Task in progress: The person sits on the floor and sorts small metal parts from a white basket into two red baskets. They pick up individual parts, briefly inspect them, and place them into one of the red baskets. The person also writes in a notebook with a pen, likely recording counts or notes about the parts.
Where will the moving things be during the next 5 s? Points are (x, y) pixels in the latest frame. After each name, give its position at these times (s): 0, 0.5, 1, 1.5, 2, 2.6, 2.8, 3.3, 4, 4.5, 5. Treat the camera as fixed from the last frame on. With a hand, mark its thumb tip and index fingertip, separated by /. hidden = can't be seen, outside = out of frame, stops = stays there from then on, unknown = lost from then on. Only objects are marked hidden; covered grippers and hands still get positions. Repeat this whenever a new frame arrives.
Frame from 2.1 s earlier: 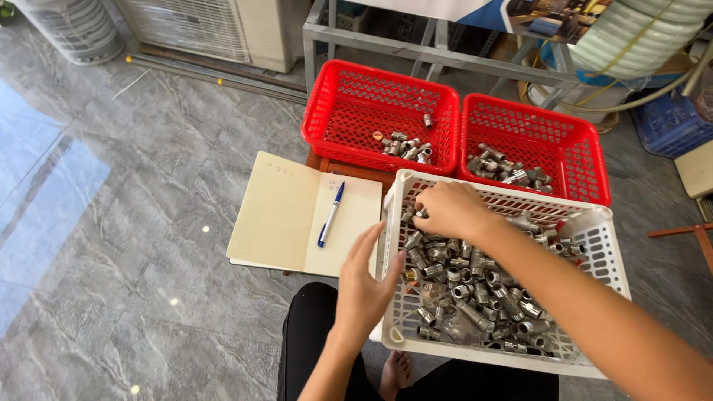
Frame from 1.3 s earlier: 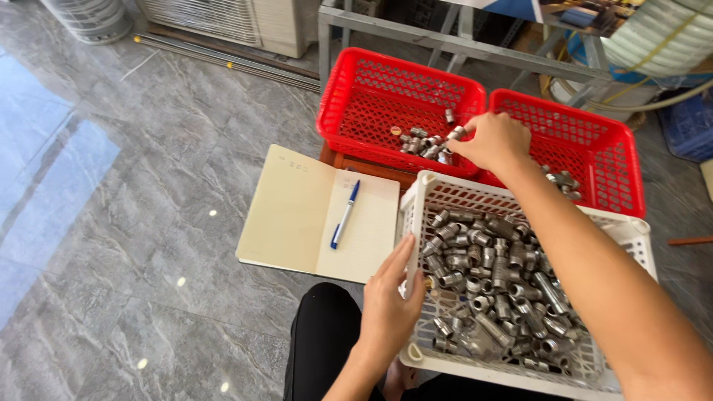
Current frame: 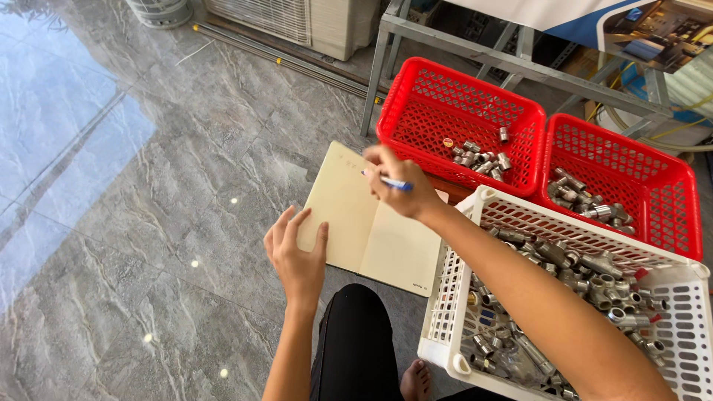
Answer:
blue and silver pen: (388, 182) (393, 162) (392, 162) (396, 159) (390, 230) (398, 225) stops
dark metal pipe fitting: hidden hidden hidden hidden hidden hidden hidden hidden hidden (513, 237) (544, 252)
left hand: (326, 225)/(308, 211) (309, 230)/(298, 219) (308, 228)/(297, 216) (310, 229)/(298, 216) (315, 229)/(300, 217) (472, 282)/(450, 243) (479, 293)/(470, 248) stops
right hand: (364, 175)/(363, 161) (358, 171)/(363, 172) (359, 171)/(365, 172) (360, 169)/(368, 172) (406, 201)/(400, 198) (521, 257)/(510, 240) (503, 264)/(488, 237) (505, 264)/(485, 240) (502, 242)/(500, 226) (525, 244)/(506, 227) (560, 269)/(531, 240)

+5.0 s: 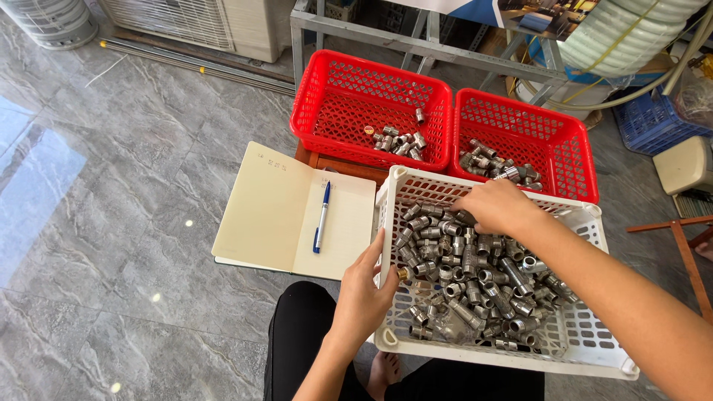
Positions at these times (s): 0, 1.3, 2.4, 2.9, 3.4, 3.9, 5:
blue and silver pen: (322, 217) (322, 217) (349, 162) (351, 156) (350, 161) (350, 163) (344, 225)
dark metal pipe fitting: (465, 217) (519, 166) hidden hidden hidden hidden hidden
left hand: (394, 267)/(382, 226) (399, 261)/(382, 224) (335, 246)/(314, 219) (339, 249)/(315, 220) (340, 249)/(316, 221) (340, 249)/(317, 221) (382, 262)/(365, 230)
right hand: (479, 230)/(452, 208) (508, 152)/(517, 154) (328, 178)/(328, 169) (326, 183)/(333, 178) (329, 183)/(337, 184) (332, 186)/(339, 185) (437, 204)/(432, 201)

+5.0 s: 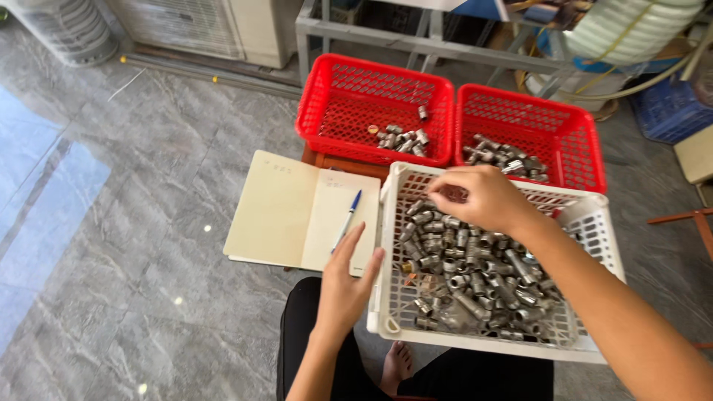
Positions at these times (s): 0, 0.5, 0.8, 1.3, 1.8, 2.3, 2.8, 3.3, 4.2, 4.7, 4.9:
blue and silver pen: (346, 221) (346, 221) (346, 221) (346, 221) (346, 221) (348, 219) (368, 181) (348, 165) (354, 166) stops
long metal valve fitting: hidden (518, 212) (518, 213) (539, 171) stops
left hand: (381, 254)/(365, 224) (397, 267)/(387, 220) (398, 268)/(387, 222) (398, 269)/(385, 221) (399, 269)/(384, 221) (340, 243)/(339, 224) (340, 239)/(332, 221) (352, 249)/(326, 224) stops
right hand: (434, 197)/(429, 195) (544, 220)/(527, 206) (527, 217)/(528, 210) (561, 182)/(557, 170) (541, 167)/(547, 171) (459, 141)/(452, 141) (348, 171)/(350, 177) (335, 182)/(339, 180) (336, 178)/(345, 182) stops

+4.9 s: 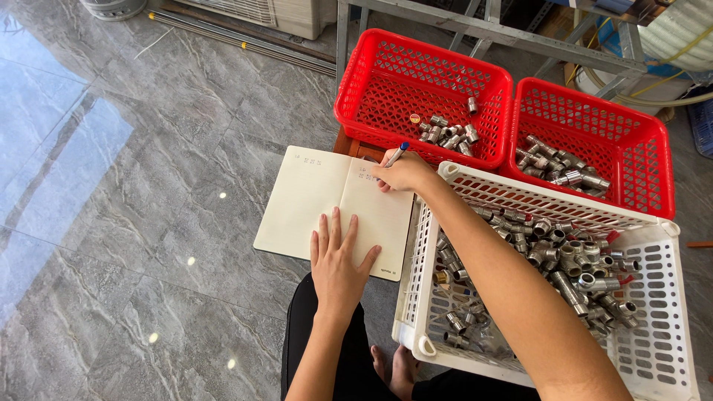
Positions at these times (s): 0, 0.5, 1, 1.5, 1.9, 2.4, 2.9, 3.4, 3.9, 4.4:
blue and silver pen: (393, 157) (384, 171) (376, 226) (387, 218) (387, 218) (387, 218) (387, 218) (387, 218) (387, 218) (390, 209)
shiny metal pipe fitting: hidden hidden hidden hidden (589, 245) (589, 248) (626, 234) (612, 167) (598, 186) (598, 187)
left hand: (380, 248)/(356, 217) (380, 248)/(356, 216) (396, 267)/(352, 216) (411, 253)/(396, 219) (440, 275)/(427, 225) (438, 276)/(424, 224) (438, 276)/(426, 226) (436, 277)/(425, 225) (414, 251)/(403, 229) (374, 243)/(364, 224)
right hand: (373, 173)/(381, 175) (380, 170)/(384, 165) (389, 185)/(385, 191) (644, 243)/(628, 239) (592, 252)/(586, 237) (594, 261)/(572, 242) (627, 239)/(605, 214) (629, 161)/(637, 155) (598, 171)/(607, 178) (551, 139)/(546, 126)

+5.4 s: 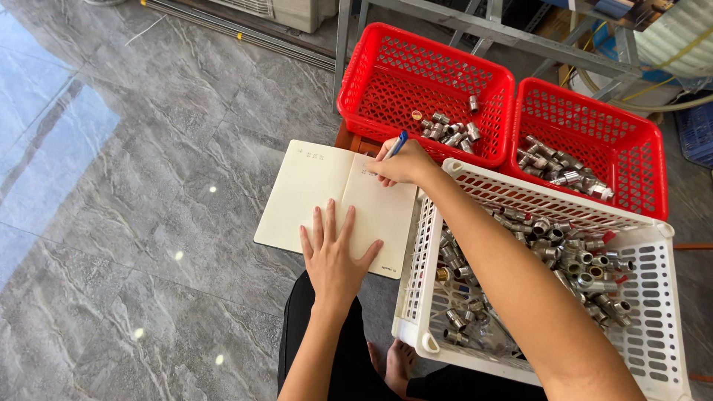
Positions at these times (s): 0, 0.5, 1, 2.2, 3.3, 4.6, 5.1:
blue and silver pen: (392, 150) (395, 152) (396, 153) (373, 209) (373, 209) (373, 210) (392, 203)
white plastic basket: (548, 278) (548, 278) (548, 278) (548, 278) (557, 290) (549, 282) (549, 282)
metal tee fitting: hidden hidden hidden hidden (623, 209) (553, 161) (533, 162)
left hand: (380, 242)/(353, 208) (376, 239)/(348, 206) (376, 239)/(348, 206) (388, 230)/(362, 199) (445, 268)/(435, 223) (367, 237)/(358, 211) (376, 243)/(365, 222)
right hand: (371, 173)/(375, 169) (367, 169)/(374, 171) (369, 172)/(377, 173) (460, 214)/(455, 207) (629, 219)/(628, 196) (568, 160)/(567, 151) (411, 203)/(398, 192)

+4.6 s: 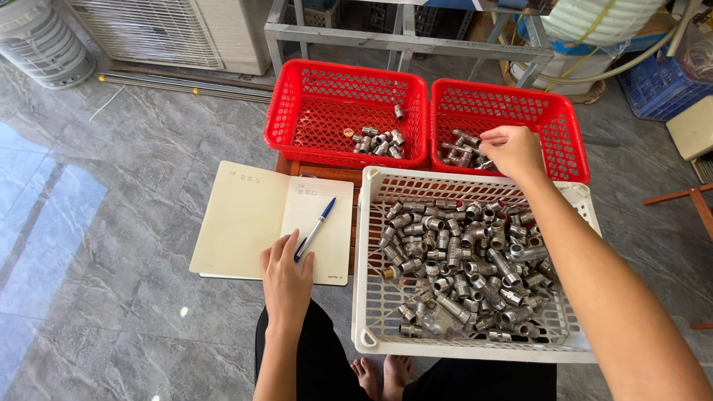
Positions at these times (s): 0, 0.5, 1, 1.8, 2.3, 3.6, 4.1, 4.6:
blue and silver pen: (314, 228) (317, 219) (321, 178) (326, 168) (328, 167) (314, 233) stops
metal tee fitting: (472, 150) (457, 155) stops
smooth silver tube fitting: (529, 254) (529, 254) (529, 254) (529, 254) (529, 254) hidden (528, 256) (541, 241)
left hand: (309, 254)/(296, 232) (302, 258)/(294, 241) (311, 260)/(276, 233) (311, 259)/(278, 233) (311, 259)/(278, 233) (373, 281)/(349, 240) (372, 281)/(364, 241) (374, 282)/(365, 241)
right hand: (482, 147)/(480, 139) (326, 215)/(311, 208) (304, 196)/(306, 190) (306, 191)/(314, 189) (309, 194)/(316, 191) (509, 233)/(505, 227) (529, 266)/(519, 242) (543, 250)/(535, 233)

